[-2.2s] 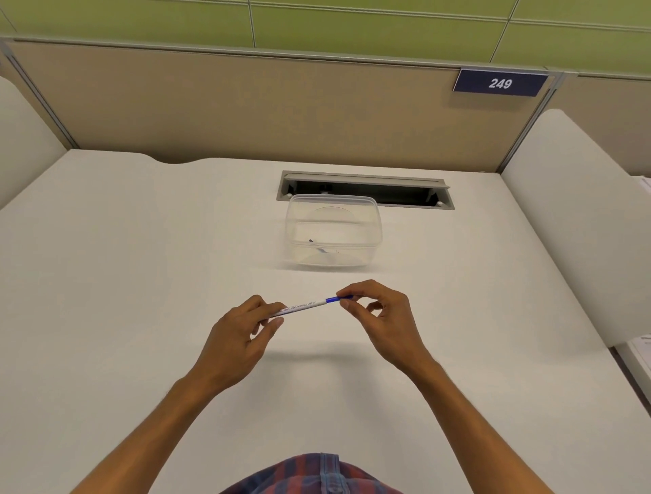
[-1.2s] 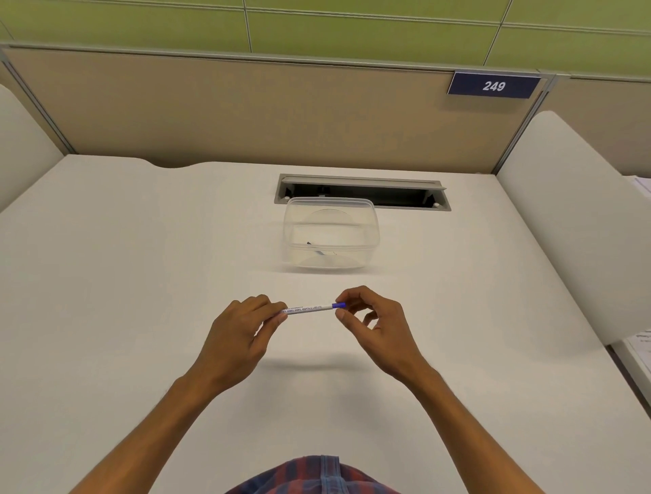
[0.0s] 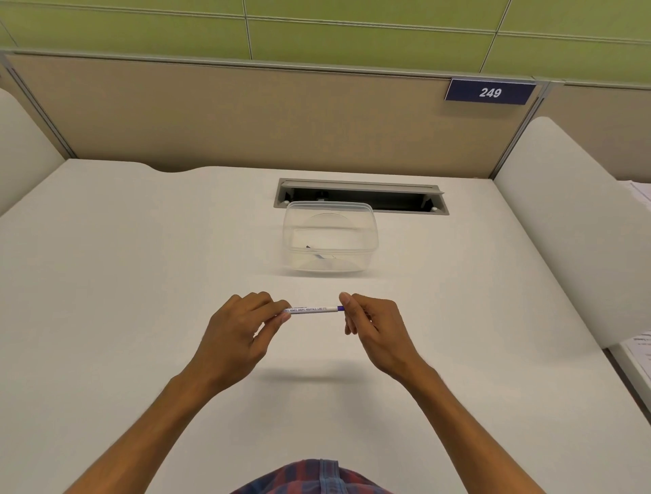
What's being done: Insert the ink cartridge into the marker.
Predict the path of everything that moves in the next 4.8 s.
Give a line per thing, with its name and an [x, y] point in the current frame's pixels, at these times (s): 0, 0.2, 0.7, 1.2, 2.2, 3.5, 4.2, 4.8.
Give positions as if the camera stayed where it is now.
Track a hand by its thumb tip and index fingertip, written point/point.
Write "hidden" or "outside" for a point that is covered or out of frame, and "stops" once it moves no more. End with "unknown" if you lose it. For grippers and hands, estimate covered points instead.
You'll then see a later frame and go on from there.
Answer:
left hand: [283, 311]/[288, 313] [279, 310]/[285, 311] [277, 311]/[283, 311] [278, 311]/[284, 309] [275, 308]/[279, 308] [272, 308]/[276, 308] [274, 308]/[274, 319] [275, 300]/[272, 301]
right hand: [343, 295]/[348, 325] [338, 304]/[339, 310] [339, 303]/[335, 308] [338, 297]/[341, 325] [340, 304]/[337, 313] [337, 305]/[347, 335] [336, 306]/[334, 313] [338, 292]/[349, 326]

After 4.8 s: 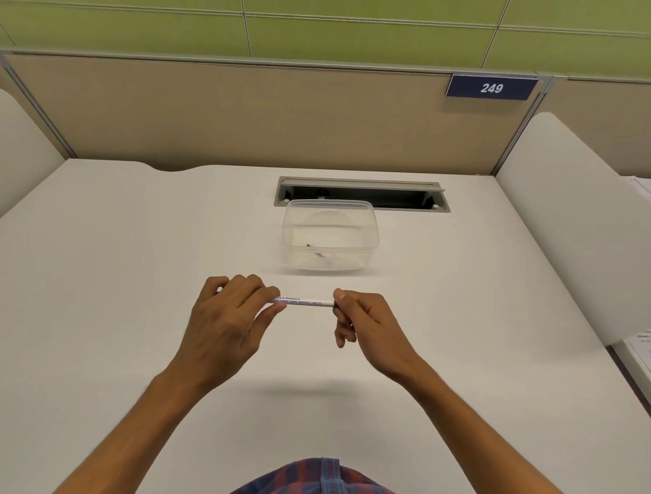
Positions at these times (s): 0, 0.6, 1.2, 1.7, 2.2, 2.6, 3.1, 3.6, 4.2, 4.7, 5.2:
left hand: [274, 299]/[272, 300] [283, 313]/[259, 333] [284, 312]/[269, 322] [284, 306]/[271, 319] [280, 305]/[264, 320] [281, 306]/[268, 323] [286, 301]/[274, 307] [287, 302]/[265, 322] [290, 300]/[263, 320] stops
right hand: [337, 291]/[348, 326] [334, 304]/[334, 315] [330, 296]/[337, 329] [331, 290]/[339, 322] [327, 293]/[333, 317] [330, 291]/[331, 307] [329, 281]/[339, 321] [337, 285]/[340, 304] [335, 283]/[342, 310] [334, 279]/[343, 309] [336, 278]/[340, 298]

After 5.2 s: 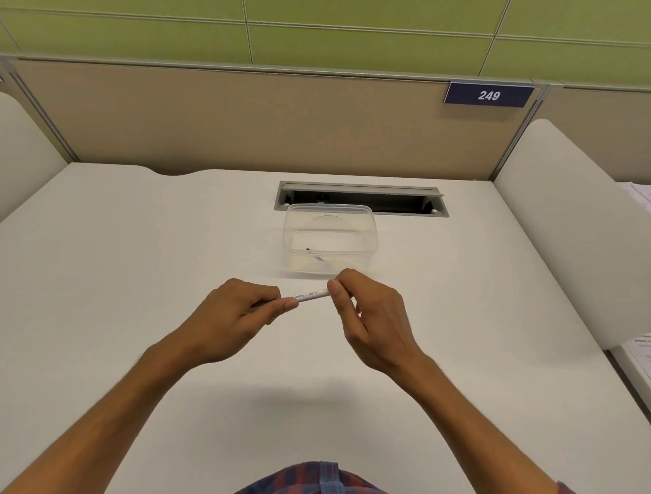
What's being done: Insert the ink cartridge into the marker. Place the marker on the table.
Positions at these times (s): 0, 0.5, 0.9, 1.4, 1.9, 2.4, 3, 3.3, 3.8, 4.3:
white and blue marker pen: [295, 299] [295, 296] [293, 295] [301, 289] [308, 289] [332, 316] [344, 317] [345, 316] [342, 308] [338, 297]
left hand: [290, 299]/[259, 323] [290, 301]/[263, 318] [289, 297]/[262, 319] [292, 292]/[278, 306] [301, 302]/[318, 305] [330, 331]/[325, 319] [278, 347]/[260, 315] stops
right hand: [335, 281]/[339, 301] [334, 279]/[343, 308] [335, 278]/[345, 301] [333, 272]/[335, 293] [323, 267]/[318, 264] [339, 271]/[341, 300] [345, 298]/[349, 309] [344, 298]/[349, 308] [344, 281]/[340, 303] [351, 297]/[345, 297]

